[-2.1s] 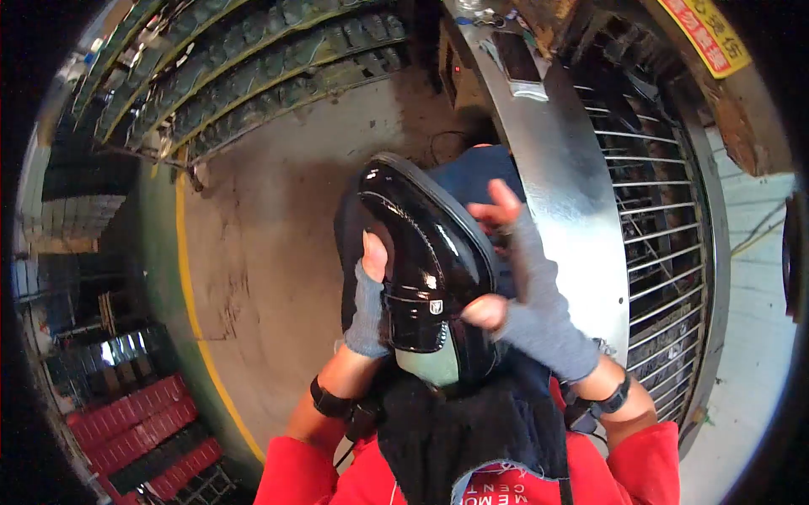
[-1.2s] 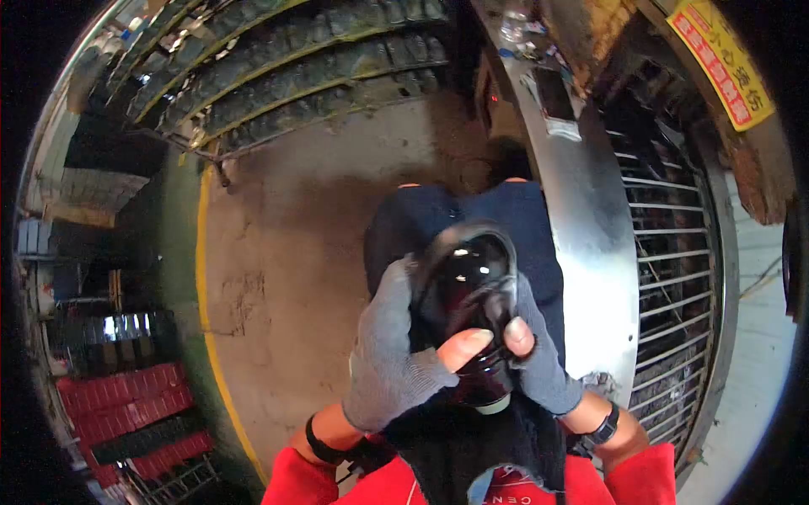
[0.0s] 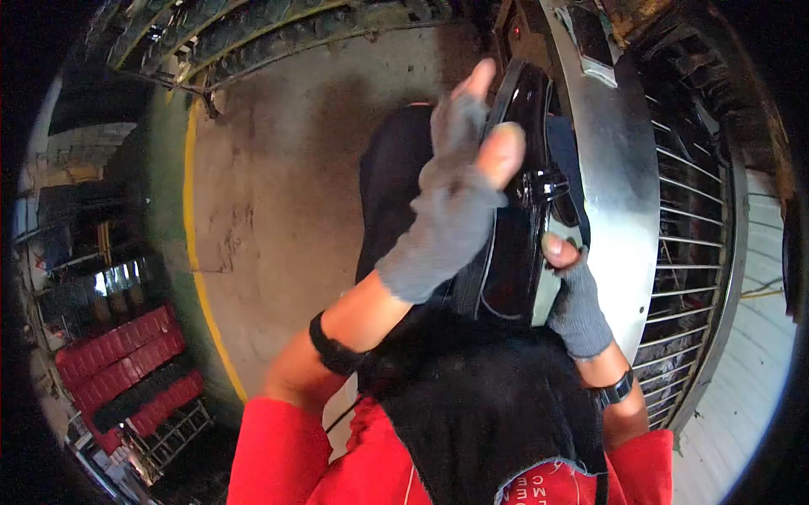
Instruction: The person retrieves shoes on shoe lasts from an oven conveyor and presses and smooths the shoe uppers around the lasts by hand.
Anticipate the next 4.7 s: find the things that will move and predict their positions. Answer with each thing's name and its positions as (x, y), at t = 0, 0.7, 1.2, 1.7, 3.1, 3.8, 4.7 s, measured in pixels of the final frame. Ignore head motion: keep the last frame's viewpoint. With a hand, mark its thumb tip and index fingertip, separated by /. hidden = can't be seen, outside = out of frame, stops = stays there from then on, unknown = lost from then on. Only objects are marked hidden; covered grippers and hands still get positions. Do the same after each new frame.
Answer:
glossy black loafer on green last: (521, 202) (512, 134) (502, 148) (495, 165) hidden hidden hidden
black rubber shoe sole: hidden hidden hidden hidden (688, 125) (660, 160) (568, 162)
left hand: (517, 171)/(492, 99) (517, 191)/(479, 125) (554, 238)/(514, 137) (531, 211)/(525, 142) (526, 227)/(525, 215) (546, 228)/(550, 203) (542, 207)/(542, 213)
right hand: (545, 239)/(518, 225) (589, 212)/(562, 151) (582, 238)/(544, 192) (588, 215)/(542, 177) (676, 256)/(694, 238) (721, 169)/(706, 197) (700, 145)/(707, 136)

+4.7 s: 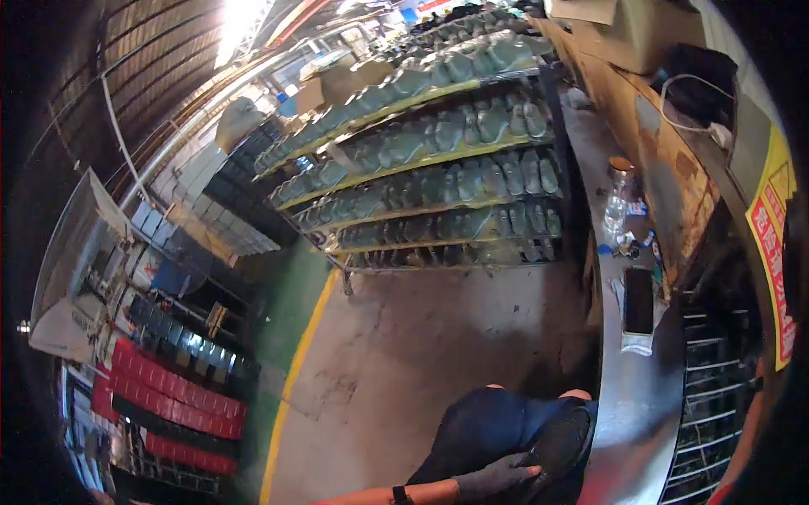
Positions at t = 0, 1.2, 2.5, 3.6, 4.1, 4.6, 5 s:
glossy black loafer on green last: hidden (631, 480) (501, 496) (500, 497) (472, 492) (549, 493) (538, 491)
black rubber shoe sole: (560, 448) (507, 483) (489, 463) (471, 478) (472, 472) (518, 480) (506, 485)
left hand: (541, 472)/(546, 474) (518, 461)/(525, 436) (497, 414)/(535, 403) outside/(521, 445) outside/(445, 430) (532, 478)/(551, 441) (513, 489)/(538, 456)
right hand: (750, 348)/(760, 330) outside/(653, 470) (552, 487)/(520, 474) (526, 504)/(508, 482) outside/(535, 501) outside/(559, 463) outside/(543, 470)

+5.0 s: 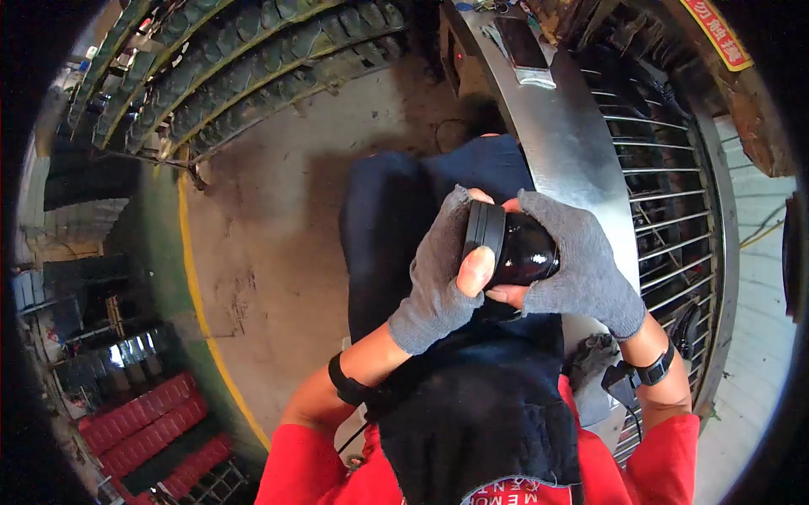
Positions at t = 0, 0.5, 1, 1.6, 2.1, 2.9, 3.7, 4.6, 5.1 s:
glossy black loafer on green last: (521, 252) (518, 331) (499, 295) (448, 251) (448, 264) (442, 256) (449, 239) (473, 235) (460, 179)
black rubber shoe sole: (480, 246) (475, 331) (455, 293) (486, 244) (491, 245) (489, 229) (393, 220) (442, 242) (430, 183)
left hand: (491, 255)/(487, 207) (486, 288)/(496, 278) (447, 210)/(477, 244) (391, 188)/(444, 187) (371, 199)/(452, 202) (371, 206)/(460, 202) (444, 228)/(392, 154) (453, 186)/(426, 143) (430, 210)/(440, 194)
right hand: (497, 297)/(509, 219) (496, 395)/(514, 281) (513, 308)/(498, 251) (419, 417)/(429, 374) (489, 265)/(492, 260) (481, 275)/(482, 198) (488, 255)/(445, 218) (498, 268)/(483, 251) (482, 184)/(461, 183)

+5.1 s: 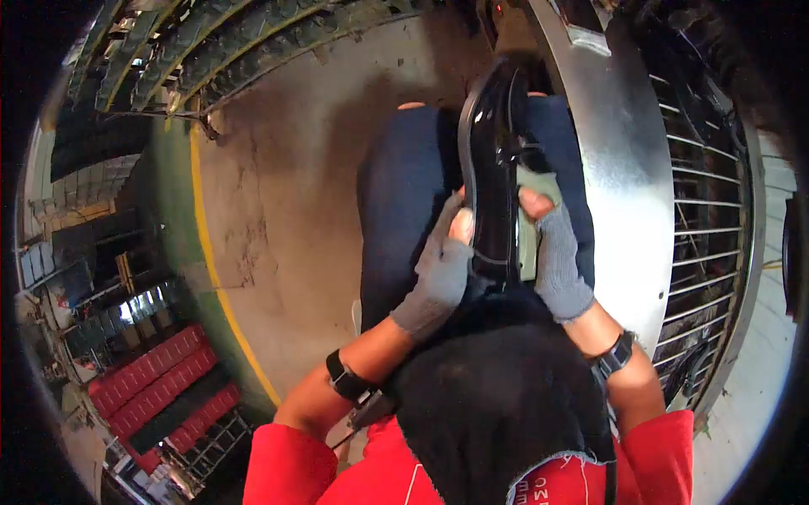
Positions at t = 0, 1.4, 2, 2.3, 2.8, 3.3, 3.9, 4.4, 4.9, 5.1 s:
glossy black loafer on green last: (689, 372) (689, 372) hidden hidden hidden (704, 194) (682, 191) (523, 230) (599, 211) (568, 212)
black rubber shoe sole: hidden (697, 97) (665, 196) (530, 182) (538, 167) (526, 187) (529, 203) (583, 153) (515, 221) (501, 149)
left hand: (466, 212)/(478, 188) (524, 201)/(516, 184) (633, 249)/(633, 177) (536, 203)/(531, 187) (540, 194)/(528, 179) (524, 199)/(519, 187) (514, 182)/(500, 149) (463, 132)/(545, 109) (557, 127)/(551, 107) (475, 59)/(514, 59)
right hand: (533, 191)/(505, 181) (680, 124)/(693, 121) (733, 109)/(697, 145) (689, 113)/(699, 93) (697, 116)/(710, 110) (698, 177)/(712, 185) (689, 248)/(698, 204) (616, 261)/(586, 198) (666, 213)/(592, 201) (639, 204)/(541, 208)

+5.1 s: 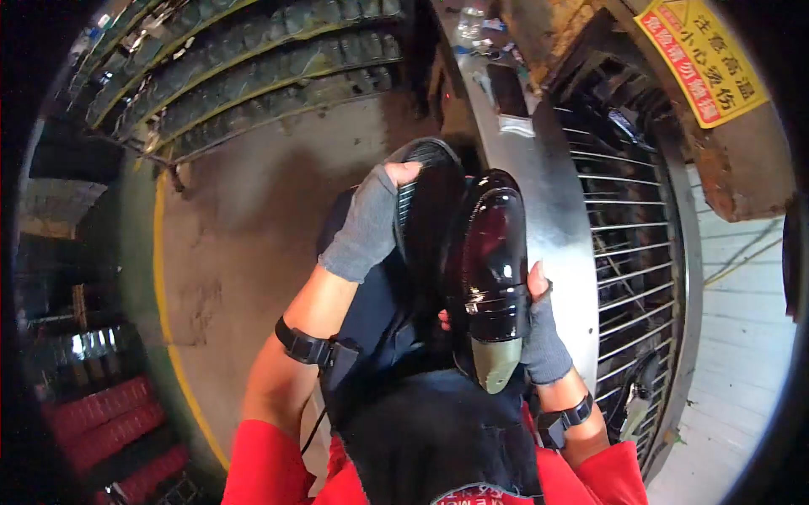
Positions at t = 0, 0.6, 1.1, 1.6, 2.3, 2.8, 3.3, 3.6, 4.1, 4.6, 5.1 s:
glossy black loafer on green last: (493, 278) (466, 277) (464, 293) (407, 307) (509, 265) (491, 294) (489, 382) (495, 358) (472, 221) (425, 290) (414, 295)
black rubber shoe sole: (427, 227) (416, 250) (421, 260) (408, 252) (467, 259) (458, 280) (449, 370) (443, 355) (512, 226) (468, 273) (457, 274)
left hand: (411, 160)/(442, 156) (446, 194)/(472, 158) (473, 292)/(471, 190) (410, 338)/(391, 205) (480, 248)/(475, 220) (469, 291)/(460, 247) (456, 278)/(467, 315) (433, 259)/(464, 295) (426, 210)/(427, 197) (364, 226)/(436, 235) (350, 234)/(425, 241)
right hand: (540, 259)/(462, 273) (502, 263)/(461, 257) (497, 286)/(451, 280) (482, 317)/(447, 300) (499, 311)/(496, 239) (466, 334)/(482, 258) (470, 423)/(483, 336) (467, 385)/(471, 317) (414, 437)/(421, 355) (465, 296)/(482, 291) (459, 327)/(466, 322)

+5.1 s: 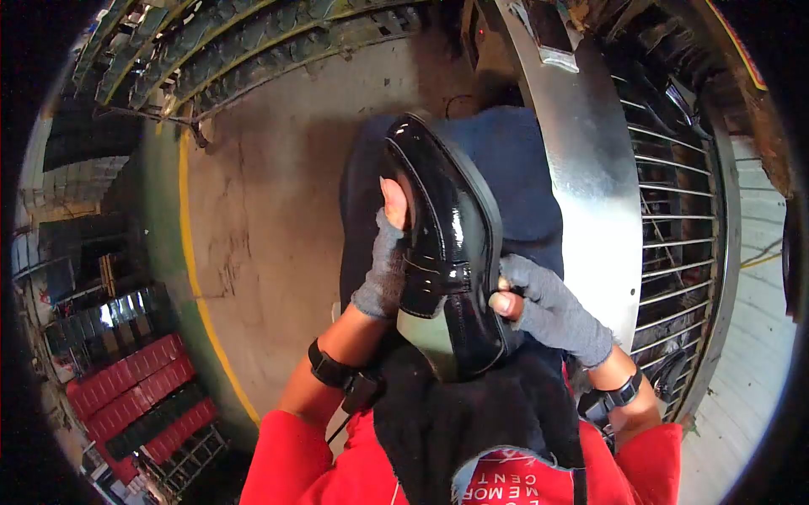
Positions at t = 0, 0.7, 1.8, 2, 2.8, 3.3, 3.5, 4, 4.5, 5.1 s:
glossy black loafer on green last: (440, 252) (480, 255) (483, 231) (483, 232) (579, 188) hidden hidden hidden hidden hidden
black rubber shoe sole: (490, 234) (468, 157) (445, 243) (446, 236) (544, 168) hidden hidden hidden hidden hidden
left hand: (362, 183)/(453, 192) (450, 254)/(413, 183) (439, 121)/(450, 98) (454, 165)/(431, 116) (488, 205)/(510, 161) (572, 457)/(617, 423) (592, 413)/(651, 355) (499, 198)/(479, 194) (495, 196)/(469, 203) (500, 214)/(469, 221)
right hand: (489, 299)/(497, 292) (472, 241)/(467, 110) (541, 269)/(508, 244) (506, 257)/(488, 243) (596, 184)/(556, 175) (670, 341)/(694, 320) (638, 232)/(664, 203) (578, 118)/(596, 90) stops

